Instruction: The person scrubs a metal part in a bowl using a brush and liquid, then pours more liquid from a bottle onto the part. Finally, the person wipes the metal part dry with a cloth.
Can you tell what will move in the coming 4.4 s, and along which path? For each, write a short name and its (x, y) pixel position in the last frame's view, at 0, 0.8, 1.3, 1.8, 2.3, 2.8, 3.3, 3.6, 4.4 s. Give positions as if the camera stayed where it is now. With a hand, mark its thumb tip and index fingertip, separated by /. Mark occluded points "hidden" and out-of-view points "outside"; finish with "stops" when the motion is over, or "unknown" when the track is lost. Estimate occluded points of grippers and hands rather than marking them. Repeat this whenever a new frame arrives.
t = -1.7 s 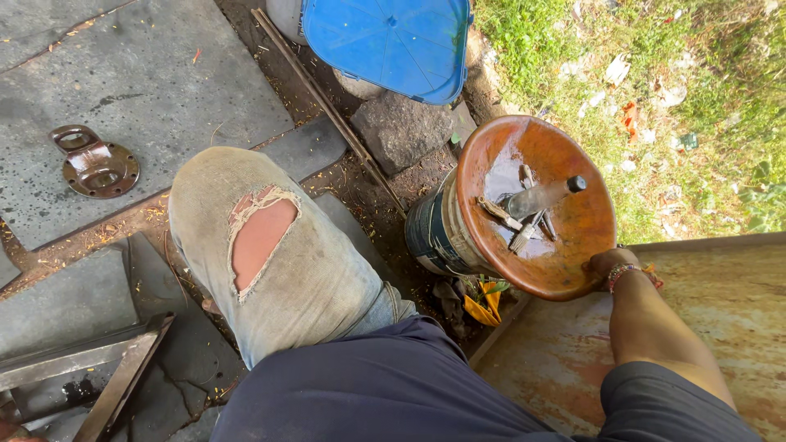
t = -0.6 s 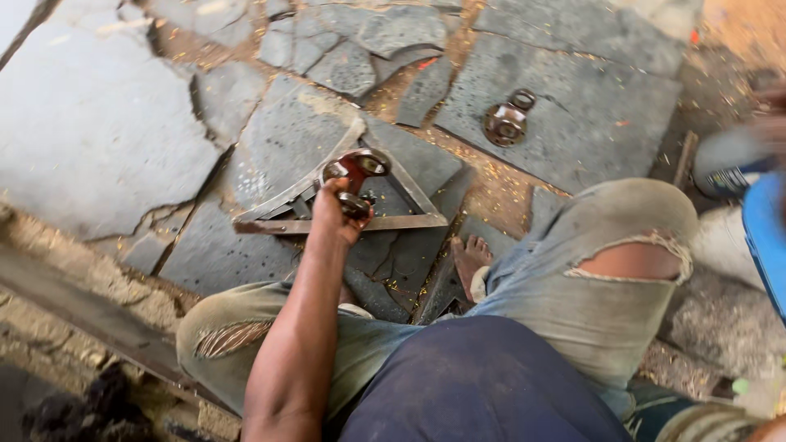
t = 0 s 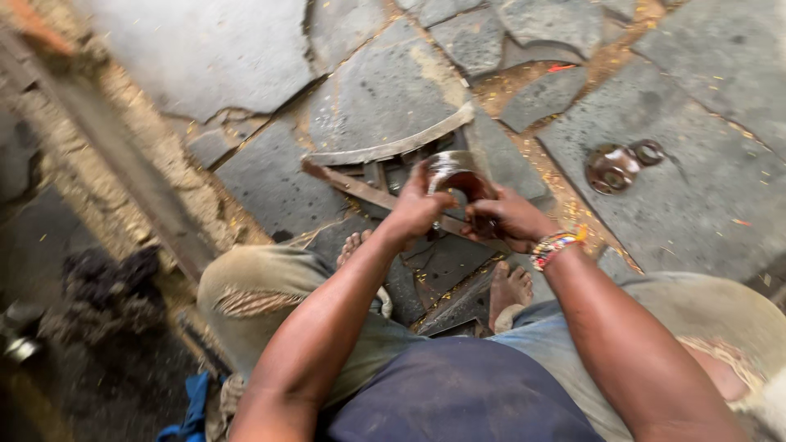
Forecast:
dark U-shaped metal yoke: (457, 184) (444, 162) (434, 156) (448, 154) (482, 159) (488, 171) (478, 159) (476, 142) (501, 165)
grey-beige cloth rag: hidden outside outside outside hidden (467, 168) (472, 202) (461, 202) (449, 224)
left hand: (454, 202)/(438, 161) (24, 234)/(17, 213) (152, 415)/(146, 409) outside unknown
right hand: (472, 206)/(464, 195) (455, 188)/(456, 192) (445, 186)/(448, 191) (454, 170)/(460, 177) (492, 180)/(492, 183) (491, 202)/(492, 158) (489, 170)/(501, 137) (499, 159)/(491, 124) (601, 77)/(581, 34)

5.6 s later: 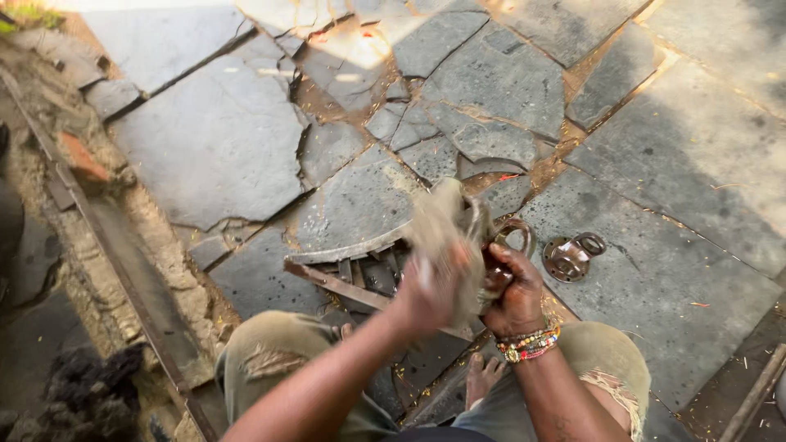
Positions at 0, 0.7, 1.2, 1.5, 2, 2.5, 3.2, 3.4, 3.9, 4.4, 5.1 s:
dark U-shaped metal yoke: (491, 252) (454, 272) (456, 298) (435, 275) (447, 288) (444, 284) (478, 266) (465, 275) (468, 266) (412, 265) (440, 297)
grey-beige cloth rag: (445, 246) (397, 257) (427, 271) (403, 297) (411, 253) (401, 253) (431, 256) (434, 241) (418, 284) (426, 320) (436, 365)
left hand: (457, 268)/(460, 246) (403, 238)/(398, 237) (426, 286)/(419, 246) (386, 233)/(391, 232) (397, 234)/(397, 211) (400, 249)/(402, 227) (420, 253)/(416, 229) (425, 263)/(421, 230) (400, 272)/(433, 249) (369, 243)/(414, 238) (407, 261)/(429, 259)
right hand: (503, 249)/(489, 244) (455, 265)/(468, 239) (464, 270)/(448, 261) (447, 272)/(455, 248) (474, 272)/(454, 243) (423, 326)/(461, 249) (443, 301)/(479, 234) (475, 257)/(464, 233) (525, 236)/(463, 232) (413, 279)/(439, 231) (460, 281)/(445, 243)

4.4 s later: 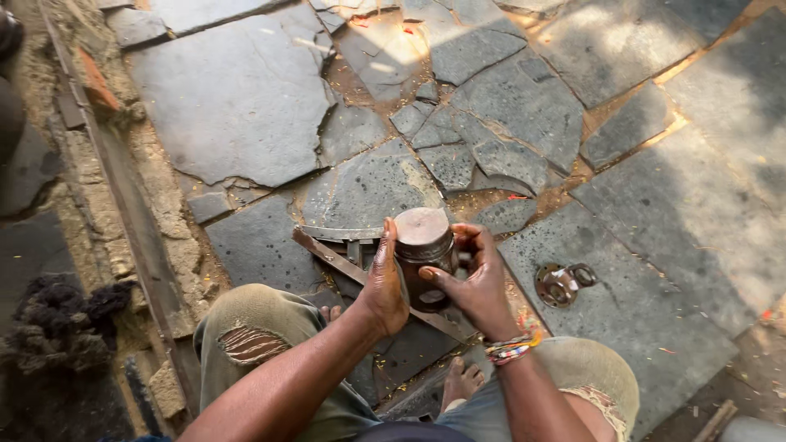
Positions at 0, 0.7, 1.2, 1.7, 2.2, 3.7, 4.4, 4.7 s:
dark U-shaped metal yoke: (425, 255) (449, 292) (448, 260) (489, 289) (551, 230) (522, 281) (507, 277) (494, 309)
grey-beige cloth rag: (434, 313) (434, 360) (431, 288) (479, 336) (470, 325) (436, 271) (407, 255) (446, 371)
left hand: (386, 226)/(429, 229) (425, 250)/(439, 253) (417, 241)/(413, 236) (486, 263)/(474, 225) (442, 368)/(458, 362) (431, 238)/(454, 242) (438, 295)/(422, 268) (441, 315)/(454, 315)
right hand: (426, 270)/(457, 226) (476, 280)/(460, 239) (476, 282)/(460, 265) (506, 319)/(487, 275) (551, 259)/(538, 253) (517, 318)/(521, 254) (529, 321)/(522, 260) (489, 332)/(519, 265)

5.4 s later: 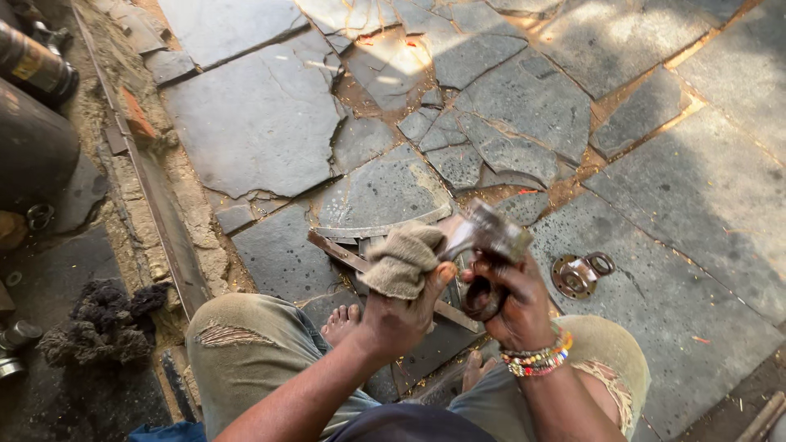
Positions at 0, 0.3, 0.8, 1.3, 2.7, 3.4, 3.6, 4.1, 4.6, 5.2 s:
dark U-shaped metal yoke: (485, 252) (464, 253) (466, 253) (410, 285) (384, 259) (421, 238) (409, 240) (396, 200) (377, 194) (383, 201)
grey-beige cloth rag: (403, 260) (394, 255) (409, 243) (391, 332) (404, 320) (390, 295) (392, 287) (408, 272) (371, 227) (401, 228)
left hand: (449, 273)/(447, 268) (442, 251)/(439, 249) (459, 314)/(461, 286) (412, 271)/(418, 260) (369, 219)/(405, 219) (363, 192)/(416, 207) (373, 205)/(409, 206) (345, 197)/(369, 185) (330, 184)/(353, 172) (346, 196)/(371, 186)
right hand: (489, 267)/(487, 235) (472, 267)/(457, 259) (486, 272)/(464, 257) (436, 304)/(428, 318) (451, 288)/(439, 283) (430, 279)/(471, 225) (422, 266)/(447, 214) (396, 323)/(421, 291) (352, 245)/(356, 199) (401, 256)/(402, 241)

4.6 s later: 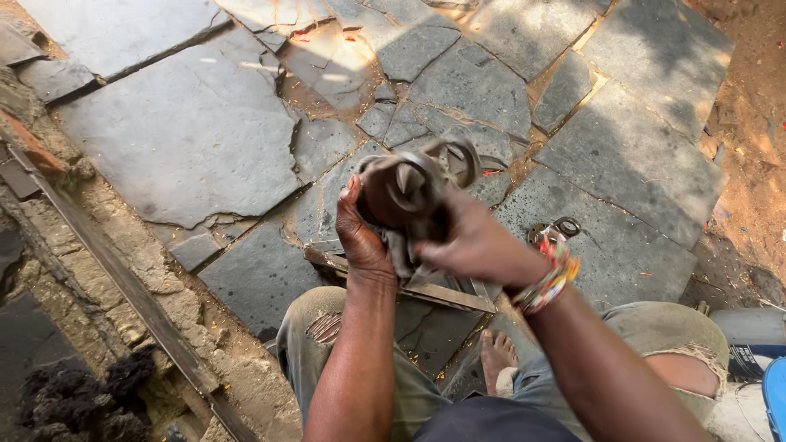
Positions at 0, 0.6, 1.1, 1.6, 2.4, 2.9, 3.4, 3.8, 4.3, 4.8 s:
dark U-shaped metal yoke: (405, 190) (408, 198) (437, 222) (424, 229) (431, 216) (420, 203) (418, 207) (418, 205) (421, 205) (429, 210)
grey-beige cloth rag: (418, 227) (432, 223) (491, 253) (478, 263) (473, 289) (473, 231) (473, 282) (473, 257) (513, 249) (471, 249)
left hand: (348, 186)/(368, 168) (367, 197)/(387, 182) (376, 207)/(407, 194) (366, 206)/(408, 195) (361, 197)/(419, 183) (370, 198)/(412, 184) (365, 201)/(411, 183) (368, 206)/(405, 190) (384, 207)/(403, 186) (425, 224)/(436, 201)
right hand: (417, 251)/(402, 199) (436, 254)/(432, 238) (488, 262)/(487, 232) (487, 251)/(476, 228) (480, 259)/(466, 245) (454, 251)/(454, 247) (460, 279)/(459, 234) (456, 277)/(455, 254) (530, 246)/(509, 221) (493, 199)/(487, 191)

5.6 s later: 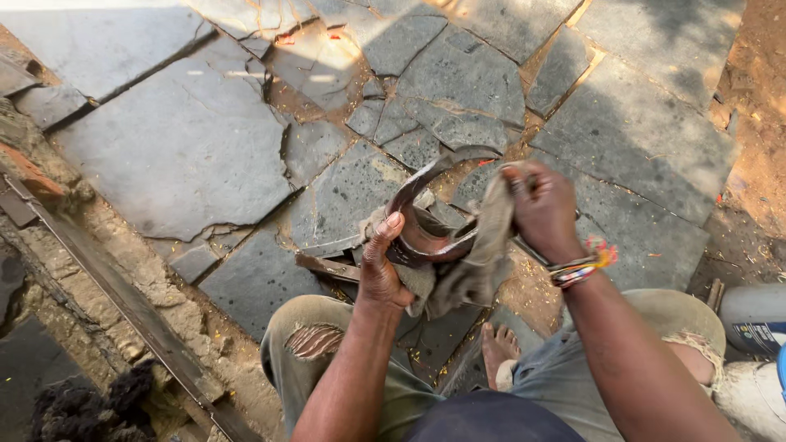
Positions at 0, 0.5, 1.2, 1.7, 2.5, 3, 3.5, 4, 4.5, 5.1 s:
dark U-shaped metal yoke: (424, 221) (410, 217) (418, 219) (408, 216) (408, 206) (422, 214) (444, 221) (460, 225) (428, 226) (439, 240)
grey-beige cloth rag: (476, 258) (456, 236) (468, 264) (458, 300) (439, 289) (507, 245) (480, 240) (480, 255) (455, 232) (475, 292)
left hand: (396, 222)/(416, 203) (346, 209)/(401, 191) (359, 207)/(411, 197) (338, 212)/(398, 192) (331, 220)/(378, 192) (353, 208)/(407, 191) (353, 215)/(430, 197) (404, 232)/(420, 225) (381, 217)/(419, 203) (375, 221)/(440, 215)
right hand: (507, 175)/(507, 177) (489, 220)/(463, 215) (464, 283)/(453, 260) (461, 257)/(447, 239) (447, 266)/(447, 247) (502, 257)/(487, 229) (484, 219)/(473, 207) (512, 198)/(495, 195) (437, 279)/(436, 250) (493, 280)/(483, 244)

